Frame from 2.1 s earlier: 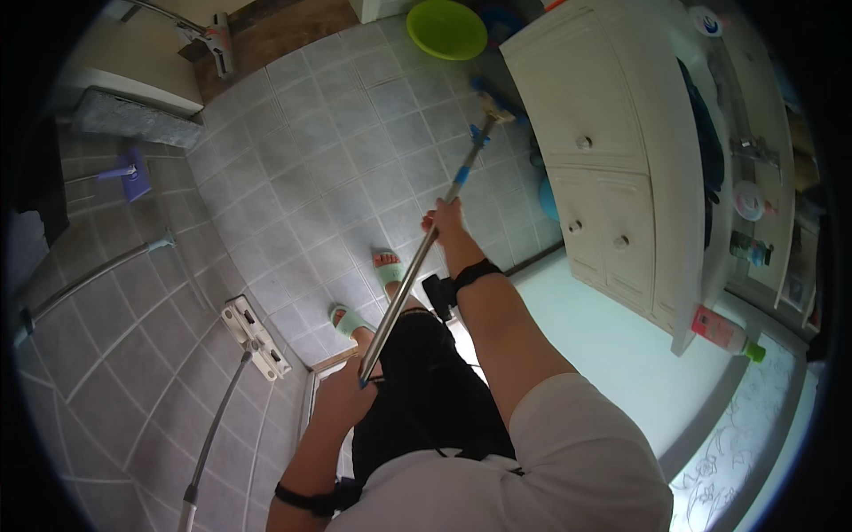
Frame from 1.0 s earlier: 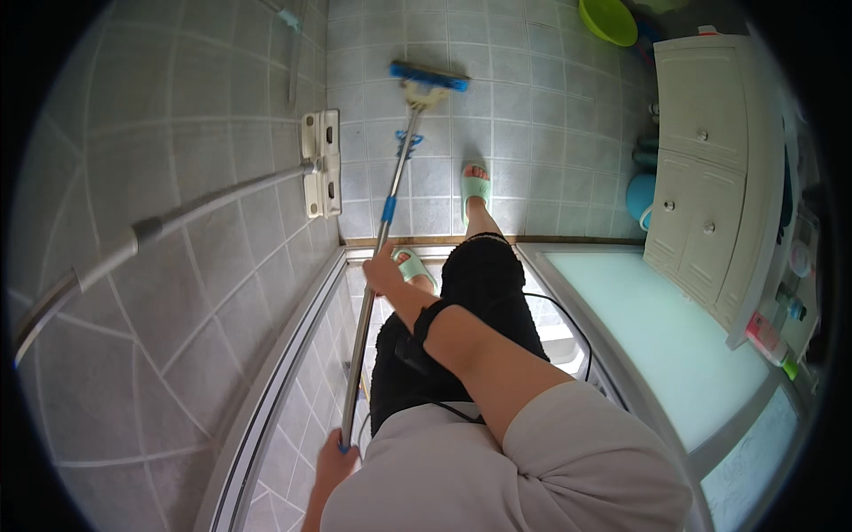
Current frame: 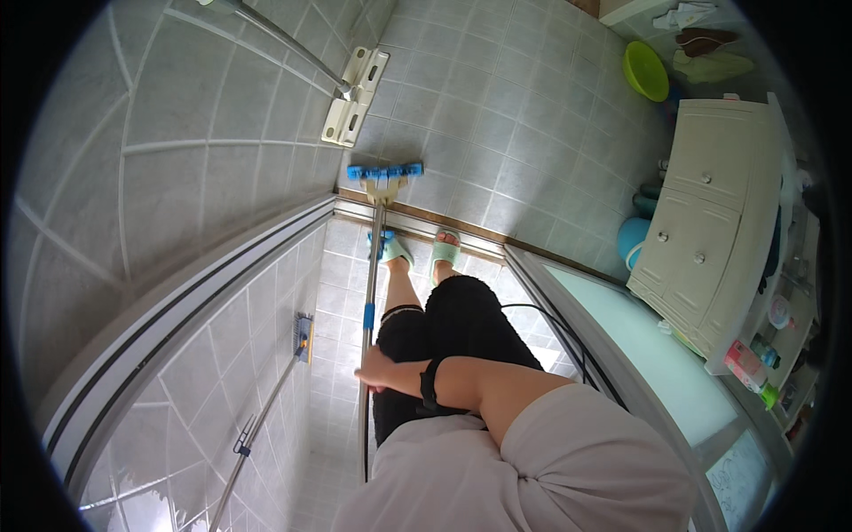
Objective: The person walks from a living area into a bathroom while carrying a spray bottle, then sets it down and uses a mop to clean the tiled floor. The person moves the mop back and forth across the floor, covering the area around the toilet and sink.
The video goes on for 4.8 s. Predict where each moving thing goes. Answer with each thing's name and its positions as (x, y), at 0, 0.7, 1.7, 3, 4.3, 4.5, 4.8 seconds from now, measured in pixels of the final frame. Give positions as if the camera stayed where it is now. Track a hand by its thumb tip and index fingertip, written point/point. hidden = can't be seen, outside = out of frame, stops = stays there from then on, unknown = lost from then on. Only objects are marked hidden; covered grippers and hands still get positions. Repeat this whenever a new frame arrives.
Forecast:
blue sponge mop with steel handle: (369, 317) (392, 294) (346, 370) (384, 377) (453, 447) (450, 489) outside
left hand: (365, 511)/(356, 503) (336, 479)/(327, 463) outside/(308, 509) (421, 370)/(419, 365) (440, 438)/(440, 429) (433, 475)/(435, 470) (429, 511)/(439, 504)
right hand: (360, 365)/(376, 353) (370, 348)/(372, 343) (321, 373)/(333, 350) outside/(451, 525) outside outside outside

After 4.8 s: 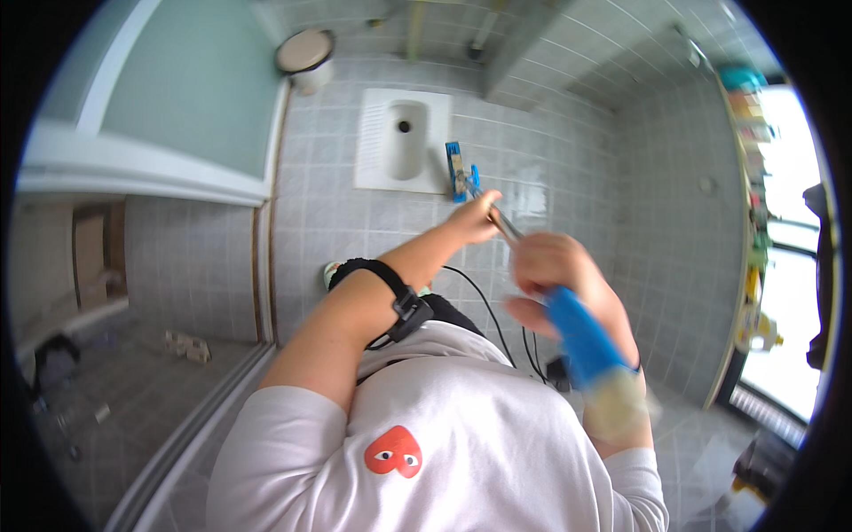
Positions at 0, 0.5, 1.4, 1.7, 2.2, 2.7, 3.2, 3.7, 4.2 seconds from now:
blue sponge mop with steel handle: (498, 217) (563, 163) (564, 183) (574, 201) (577, 222) (583, 242) (588, 248) (583, 250) (583, 258)
left hand: (501, 221)/(498, 201) (488, 181)/(492, 161) (544, 209)/(539, 207) (568, 243)/(564, 241) (570, 283)/(564, 278) (575, 313)/(569, 309) (581, 320)/(576, 316) (577, 326)/(571, 321) (574, 333)/(568, 335)
right hand: (518, 299)/(538, 284) (492, 199)/(488, 178) (704, 77)/(691, 81) (709, 70)/(694, 66) (625, 140)/(622, 144) (572, 226)/(572, 235) (578, 235)/(580, 242) (570, 235)/(569, 243) (571, 238)/(574, 246)

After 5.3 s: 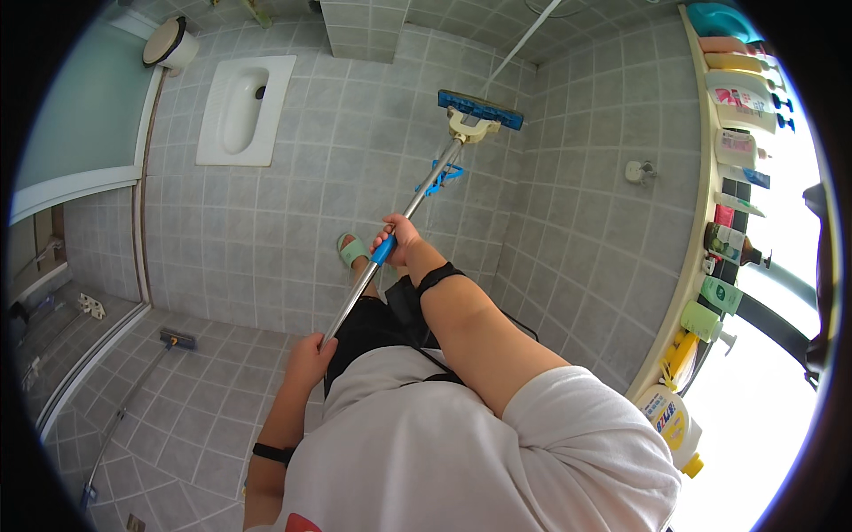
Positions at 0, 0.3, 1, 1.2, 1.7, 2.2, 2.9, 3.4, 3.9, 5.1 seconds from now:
blue sponge mop with steel handle: (383, 249) (372, 238) (374, 250) (379, 238) (387, 251) (394, 237) (408, 234) (391, 250) (375, 249) (324, 309)
left hand: (333, 343)/(323, 351) (330, 334)/(316, 341) (321, 351)/(310, 348) (327, 338)/(317, 333) (337, 368)/(325, 362) (360, 352)/(348, 347) (371, 332)/(359, 324) (353, 340)/(343, 333) (339, 335)/(330, 331) (358, 334)/(360, 345)
right hand: (383, 219)/(390, 229) (372, 207)/(375, 217) (379, 213)/(382, 223) (386, 197)/(392, 208) (446, 138)/(481, 127) (416, 143)/(434, 153) (412, 184)/(425, 189) (407, 198)/(417, 200) (383, 211)/(393, 212) (651, 2)/(635, 1)

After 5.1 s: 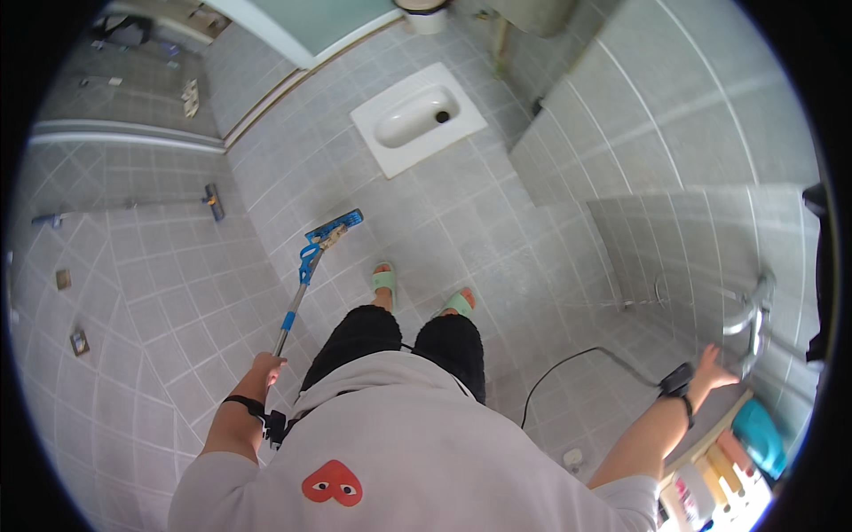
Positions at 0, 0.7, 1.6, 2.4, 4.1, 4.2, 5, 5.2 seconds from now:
blue sponge mop with steel handle: (289, 321) (251, 248) (212, 110) (229, 28) (216, 36) (217, 35) (226, 44) (243, 16)
left hand: (288, 359)/(282, 365) (241, 292)/(236, 298) (172, 153)/(176, 153) (189, 68)/(194, 71) (171, 53)/(170, 57) (169, 53)/(168, 57) (146, 67)/(143, 73) (167, 52)/(166, 57)
right hand: (736, 371)/(728, 357) (397, 161)/(408, 166) (196, 137)/(214, 141) (229, 49)/(238, 48) (203, 52)/(211, 53) (202, 52)/(210, 53) (199, 67)/(204, 73) (225, 42)/(231, 43)

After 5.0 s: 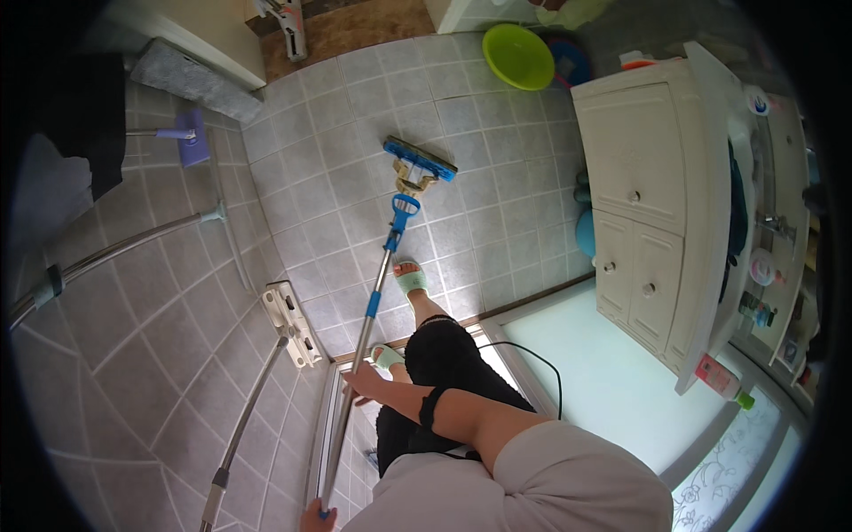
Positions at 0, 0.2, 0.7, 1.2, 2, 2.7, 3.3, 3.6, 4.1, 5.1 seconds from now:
blue sponge mop with steel handle: (373, 305) (407, 230) (450, 291) (477, 216) (444, 243) (491, 262) (494, 256) (359, 357) (419, 246) (368, 323)
left hand: (335, 507)/(321, 504) (331, 456)/(317, 446) (356, 491)/(344, 480) (379, 436)/(370, 422) (349, 456)/(341, 448) (358, 442)/(351, 426) (364, 433)/(355, 419) outside (362, 450)/(347, 438) (398, 490)/(392, 486)
right hand: (344, 376)/(349, 372) (364, 290)/(376, 293) (406, 343)/(416, 347) (425, 266)/(436, 263) (399, 287)/(413, 285) (446, 292)/(454, 295) (439, 291)/(450, 292) (322, 415)/(336, 410) (398, 301)/(402, 288) (363, 355)/(370, 350)

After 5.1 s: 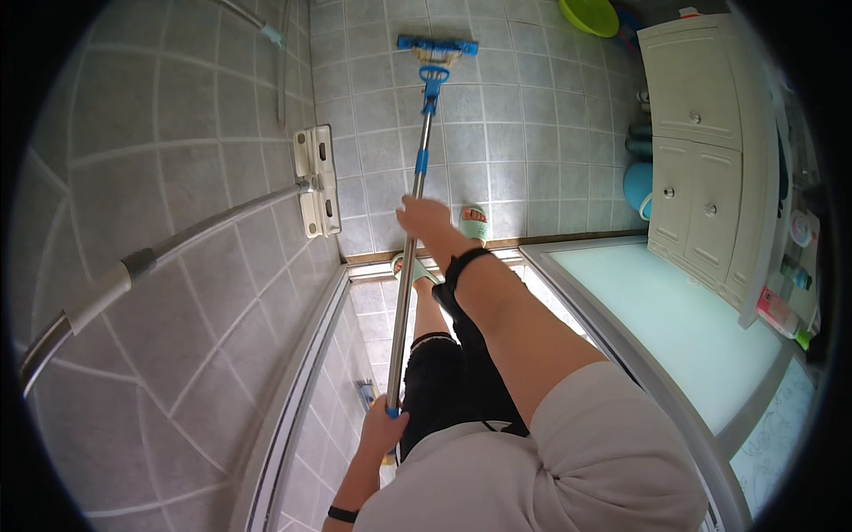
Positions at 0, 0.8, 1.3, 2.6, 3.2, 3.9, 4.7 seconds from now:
blue sponge mop with steel handle: (421, 164) (526, 188) (394, 262) (512, 166) (585, 210) (549, 270) (367, 344)
left hand: (405, 419)/(396, 413) (404, 401)/(398, 386) (346, 511)/(336, 503) (399, 386)/(393, 374) (443, 377)/(440, 362) (398, 425)/(398, 410) outside
right hand: (400, 213)/(409, 212) (489, 209)/(495, 215) (368, 320)/(376, 312) (455, 229)/(465, 213) (537, 238)/(537, 245) (495, 293)/(496, 288) (362, 415)/(357, 408)

